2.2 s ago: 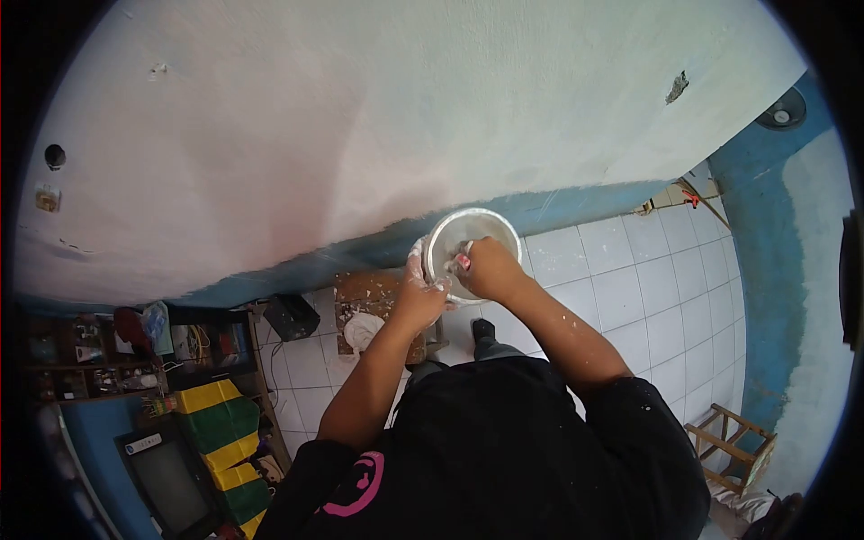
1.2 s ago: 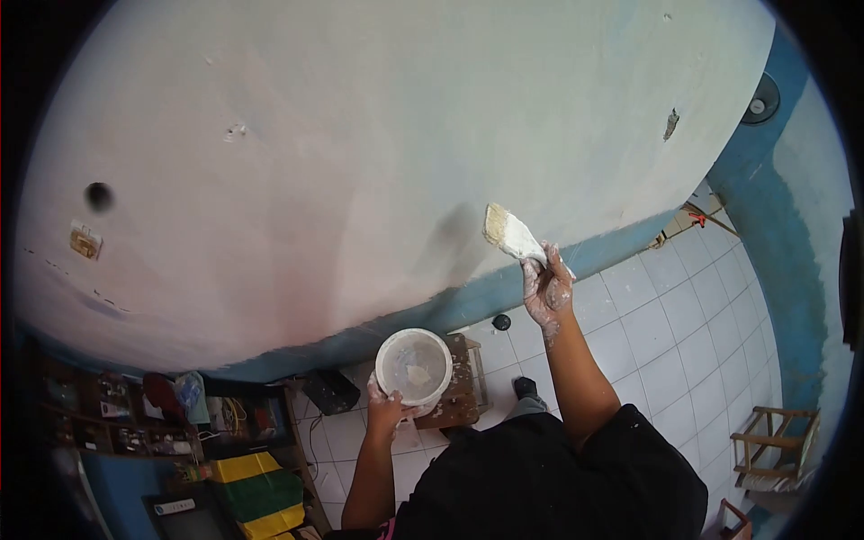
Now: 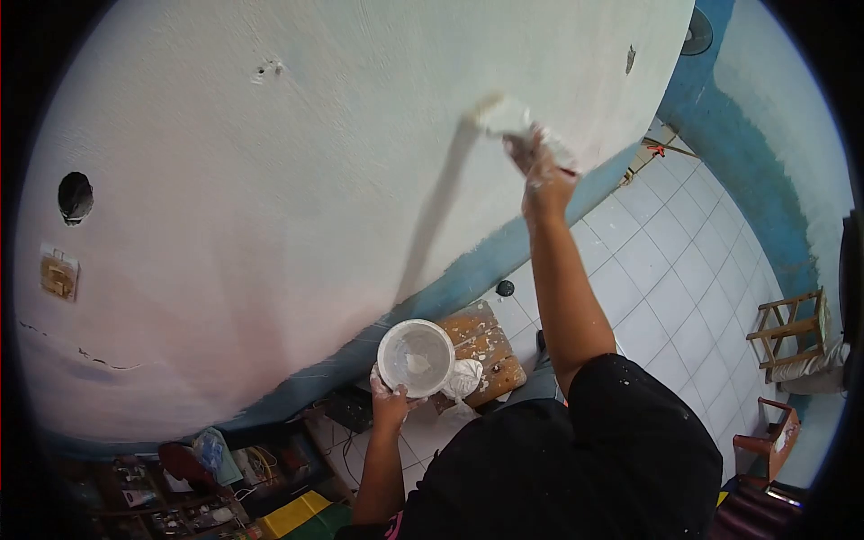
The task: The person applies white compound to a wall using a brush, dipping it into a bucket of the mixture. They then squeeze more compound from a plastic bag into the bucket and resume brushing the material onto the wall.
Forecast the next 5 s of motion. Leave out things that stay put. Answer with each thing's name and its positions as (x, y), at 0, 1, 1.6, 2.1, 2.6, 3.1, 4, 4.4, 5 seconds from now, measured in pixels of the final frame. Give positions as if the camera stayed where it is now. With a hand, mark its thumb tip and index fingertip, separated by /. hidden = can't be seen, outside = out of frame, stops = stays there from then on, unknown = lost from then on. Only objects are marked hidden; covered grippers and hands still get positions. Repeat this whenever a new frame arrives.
white plastic bucket: (416, 358) (439, 348) (447, 349) (447, 351) (462, 332) (479, 340) (519, 288) (509, 291) (522, 268)
wide paint brush: (514, 126) (522, 222) (501, 227) (515, 138) (530, 112) (532, 113) (583, 27) (562, 145) (571, 139)
left hand: (404, 388)/(382, 363) (425, 374)/(402, 351) (430, 376)/(409, 355) (432, 377)/(410, 354) (449, 360)/(425, 339) (468, 368)/(443, 346) (519, 317)/(489, 304) (504, 321)/(475, 306) (515, 293)/(489, 276)
right hand: (541, 134)/(537, 131) (531, 209)/(527, 207) (509, 226)/(510, 222) (541, 170)/(535, 159) (550, 147)/(549, 131) (561, 138)/(550, 130) (616, 50)/(600, 41) (578, 142)/(569, 147) (596, 132)/(586, 140)

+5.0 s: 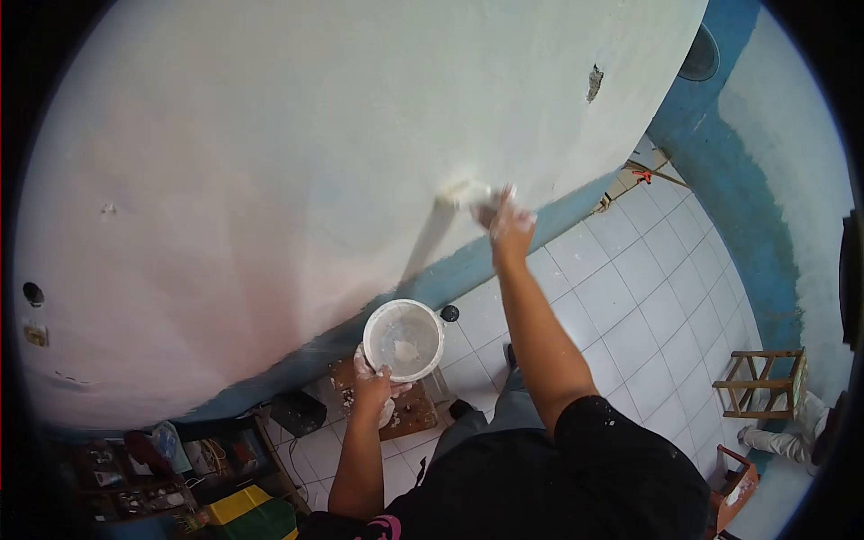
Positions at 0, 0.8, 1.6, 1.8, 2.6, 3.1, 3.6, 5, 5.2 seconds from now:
white plastic bucket: (404, 340) (493, 270) (484, 266) (475, 272) (507, 260) (597, 206) (604, 202) (570, 256) (542, 296)
wide paint brush: (475, 197) (592, 102) (575, 145) outside (644, 3) outside (693, 7) (627, 156) (619, 99)
left hand: (388, 368)/(368, 344) (480, 293)/(455, 272) (462, 289)/(440, 260) (450, 299)/(427, 269) (484, 285)/(460, 253) (589, 225)/(561, 203) (596, 220)/(568, 197) (558, 278)/(538, 255) (529, 322)/(508, 298)
right hand: (508, 190)/(498, 197) (621, 129)/(614, 126) (592, 136)/(583, 143) outside (678, 34)/(666, 27) (705, 19)/(702, 13) (707, 29)/(699, 23) (635, 147)/(627, 150) (644, 105)/(628, 105)

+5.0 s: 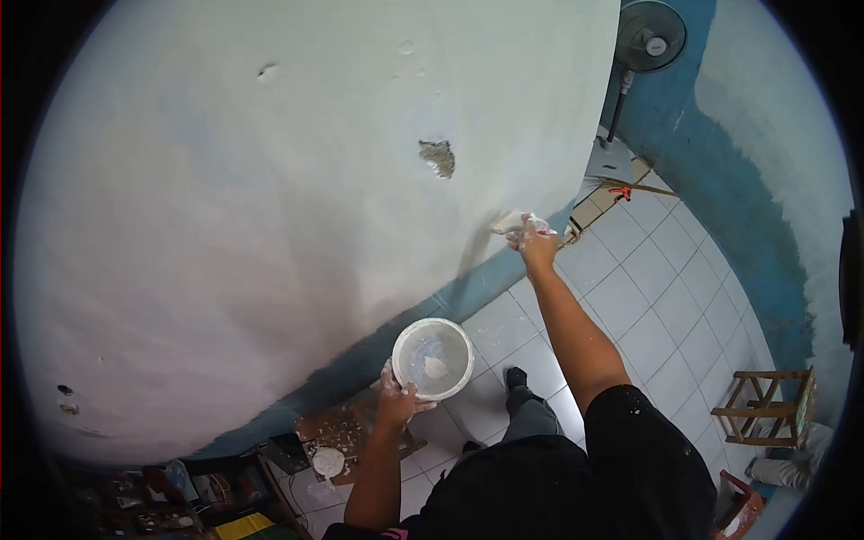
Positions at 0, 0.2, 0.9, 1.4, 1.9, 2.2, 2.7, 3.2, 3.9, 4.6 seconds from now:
white plastic bucket: (432, 359) (403, 397) (369, 397) (391, 366) (418, 351) (430, 359) (407, 373) (378, 390) (362, 404) (353, 432)
wide paint brush: (517, 224) (431, 193) (374, 205) (395, 181) (435, 339) (421, 364) (417, 365) (402, 381) (391, 313) (373, 325)
left hand: (412, 385)/(395, 361) (386, 422)/(370, 399) (353, 420)/(337, 398) (374, 391)/(355, 368) (406, 377)/(388, 354) (418, 388)/(399, 363) (401, 397)/(377, 375) (370, 413)/(350, 393) (352, 426)/(337, 412) (339, 448)/(327, 428)
right hand: (525, 212)/(519, 214) (465, 191)/(453, 191) (400, 234)/(399, 214) (439, 208)/(425, 199) (456, 343)/(451, 342) (416, 367)/(425, 362) (408, 371)/(411, 367) (432, 368)/(423, 371) (404, 331)/(407, 323) (374, 324)/(379, 321)

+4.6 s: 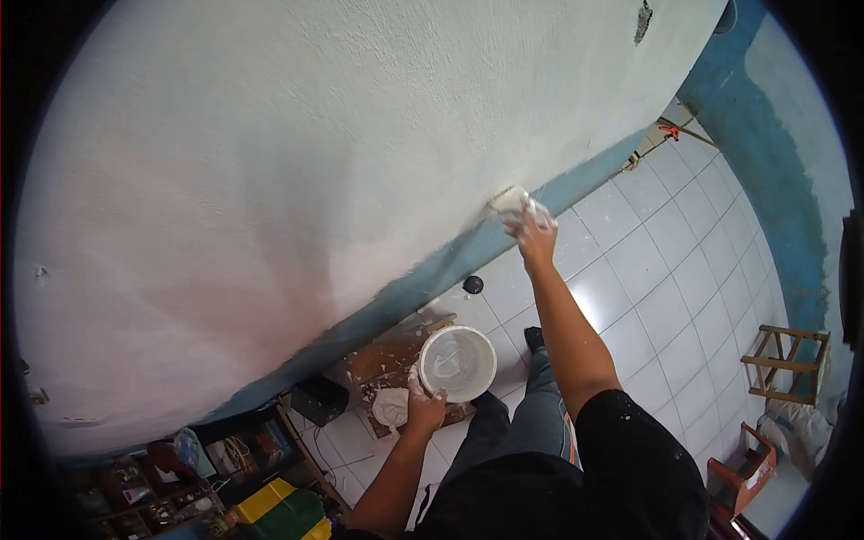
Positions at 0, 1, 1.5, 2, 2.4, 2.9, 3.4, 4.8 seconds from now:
white plastic bucket: (456, 364) (474, 338) (498, 318) (482, 340) (447, 362) (443, 365) (477, 316) (499, 298)
wide paint brush: (516, 204) (550, 181) (533, 208) (519, 240) (519, 248) (516, 236) (542, 171) (557, 176)
left hand: (437, 390)/(418, 364) (460, 365)/(440, 342) (490, 342)/(462, 323) (467, 366)/(446, 342) (431, 388)/(413, 364) (427, 389)/(407, 364) (465, 342)/(442, 319) (484, 325)/(462, 302)
right hand: (525, 201)/(521, 200) (568, 195)/(560, 192) (546, 233)/(541, 226) (524, 240)/(523, 236) (530, 243)/(525, 242) (526, 229)/(524, 225) (551, 178)/(538, 179) (577, 186)/(570, 181)

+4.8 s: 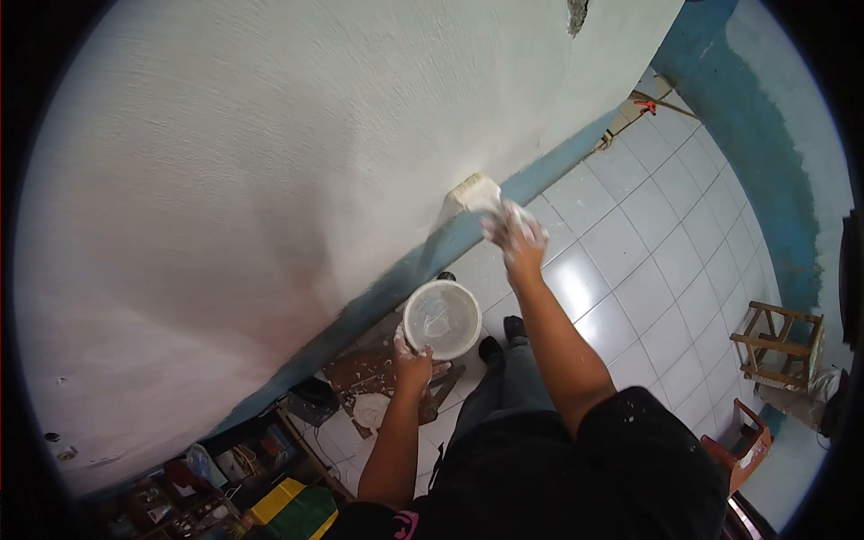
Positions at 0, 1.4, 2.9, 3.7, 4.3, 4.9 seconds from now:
white plastic bucket: (441, 320) (475, 293) (553, 262) (516, 294) (479, 299) (477, 303)
wide paint brush: (485, 200) (548, 150) (563, 251) (511, 295) (489, 298) (561, 270)
left hand: (427, 347)/(407, 326) (463, 321)/(444, 306) (546, 295)/(508, 273) (513, 326)/(472, 304) (485, 334)/(449, 319) (474, 338)/(448, 323)
right hand: (506, 209)/(502, 201) (568, 160)/(561, 153) (571, 272)/(567, 261) (508, 317)/(504, 300) (514, 300)/(503, 291) (628, 274)/(597, 266)

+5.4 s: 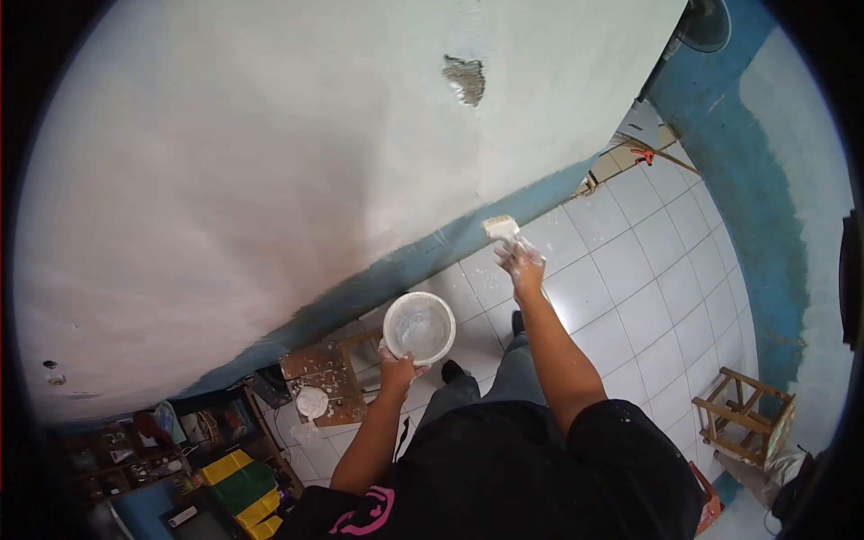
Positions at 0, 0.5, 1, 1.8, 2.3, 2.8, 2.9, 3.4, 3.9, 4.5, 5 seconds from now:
white plastic bucket: (420, 328) (476, 301) (474, 305) (457, 309) (450, 318) (460, 300) (465, 293) (510, 257) (537, 244) (536, 250) (544, 237)
wide paint brush: (508, 234) (530, 211) (523, 208) (535, 173) (543, 182) (551, 183) (558, 198) (590, 185) (599, 177) (600, 147) (610, 147)
left hand: (411, 354)/(393, 338) (468, 327)/(447, 313) (463, 328)/(446, 313) (444, 333)/(426, 310) (433, 344)/(416, 320) (449, 322)/(428, 305) (456, 316)/(436, 299) (502, 281)/(479, 265) (524, 268)/(506, 246) (526, 271)/(506, 253) (536, 255)/(515, 239)
right hand: (516, 244)/(515, 235) (532, 219)/(530, 213) (524, 218)/(520, 212) (561, 196)/(556, 185) (565, 202)/(561, 193) (572, 204)/(568, 195) (571, 202)/(568, 199) (599, 189)/(592, 185) (607, 176)/(600, 178) (604, 156)/(599, 153) (612, 157)/(609, 156)

